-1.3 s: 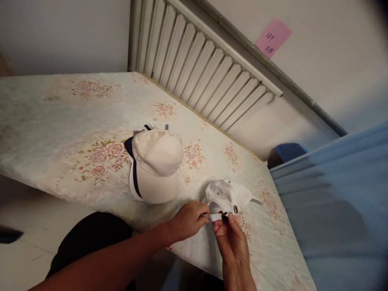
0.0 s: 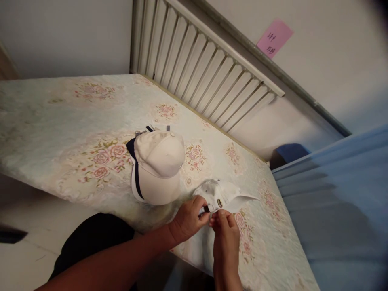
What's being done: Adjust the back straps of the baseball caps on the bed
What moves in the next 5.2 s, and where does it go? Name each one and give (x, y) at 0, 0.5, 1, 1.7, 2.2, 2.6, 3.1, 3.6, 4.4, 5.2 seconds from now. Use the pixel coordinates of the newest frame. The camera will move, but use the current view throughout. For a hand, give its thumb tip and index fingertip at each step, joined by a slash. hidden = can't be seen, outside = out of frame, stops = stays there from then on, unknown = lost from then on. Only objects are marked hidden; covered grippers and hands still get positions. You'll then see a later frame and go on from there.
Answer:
right hand: (219, 209)/(216, 213) (214, 210)/(212, 214) (227, 210)/(223, 217) (215, 210)/(219, 211) (216, 210)/(219, 212) (213, 211)/(216, 214) (210, 212)/(212, 217) (207, 214)/(209, 218) (209, 211)/(207, 214) (210, 210)/(207, 213)

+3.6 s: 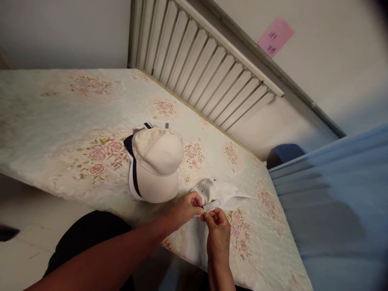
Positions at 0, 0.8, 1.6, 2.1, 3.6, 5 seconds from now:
white baseball cap with dark logo: (217, 194) (217, 194) (217, 193) (217, 194) (234, 227) (232, 227)
left hand: (203, 213)/(201, 207) (204, 216)/(203, 208) (207, 215)/(204, 208) (207, 211)/(204, 207) (210, 261)/(212, 261) (216, 250)/(210, 253)
right hand: (206, 212)/(208, 216) (207, 209)/(205, 213) (208, 209)/(205, 212) (222, 203)/(217, 206) (225, 243)/(223, 238) (225, 253)/(221, 237)

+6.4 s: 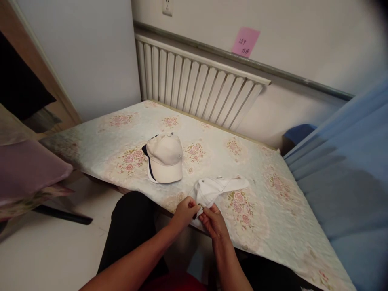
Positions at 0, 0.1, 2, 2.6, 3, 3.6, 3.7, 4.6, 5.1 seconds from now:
white baseball cap with dark logo: (212, 190) (212, 190) (217, 186) (225, 183) (225, 183) (232, 187) (234, 183) (229, 186) (234, 189)
left hand: (199, 206)/(195, 209) (198, 208)/(195, 209) (204, 207)/(203, 194) (214, 205)/(214, 206) (221, 193)/(224, 190) (218, 194)/(219, 189) (218, 190)/(220, 183) (216, 180)/(216, 171) (224, 185)/(225, 173)
right hand: (204, 207)/(203, 200) (204, 207)/(203, 200) (225, 191)/(226, 188) (229, 189)/(234, 183) (225, 194)/(228, 187) (252, 192)/(251, 181) (253, 192)/(253, 181) (249, 194)/(249, 185) (256, 198)/(255, 188)

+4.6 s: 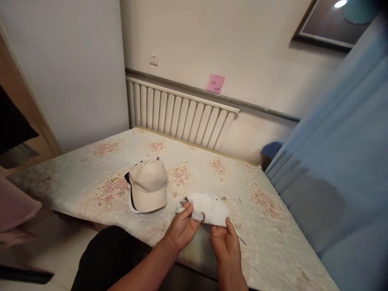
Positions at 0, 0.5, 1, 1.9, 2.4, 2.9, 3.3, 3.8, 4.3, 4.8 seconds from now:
white baseball cap with dark logo: (208, 209) (213, 211) (213, 214) (223, 218) (226, 216) (210, 207) (212, 206) (211, 205) (211, 205) (220, 214)
left hand: (194, 204)/(195, 195) (202, 208)/(203, 196) (202, 210)/(204, 198) (215, 218)/(217, 204) (195, 202)/(204, 204) (193, 197)/(198, 193) (194, 199)/(200, 196) (186, 193)/(194, 187) (187, 196)/(197, 189) (201, 204)/(211, 198)
right hand: (228, 215)/(228, 205) (235, 219)/(234, 209) (234, 219)/(232, 210) (223, 222)/(226, 213) (233, 219)/(235, 209) (232, 214)/(233, 204) (225, 216)/(223, 207) (231, 214)/(231, 206) (237, 216)/(231, 208) (221, 216)/(226, 207)

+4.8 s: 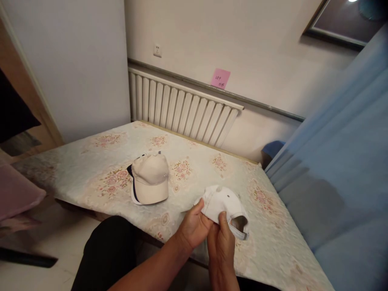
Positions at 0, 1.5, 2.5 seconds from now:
white baseball cap with dark logo: (222, 208) (214, 208) (215, 208)
left hand: (204, 198)/(214, 192) (196, 196)/(202, 188) (174, 190)/(193, 184)
right hand: (223, 210)/(228, 201) (225, 214)/(227, 204) (234, 216)/(235, 205)

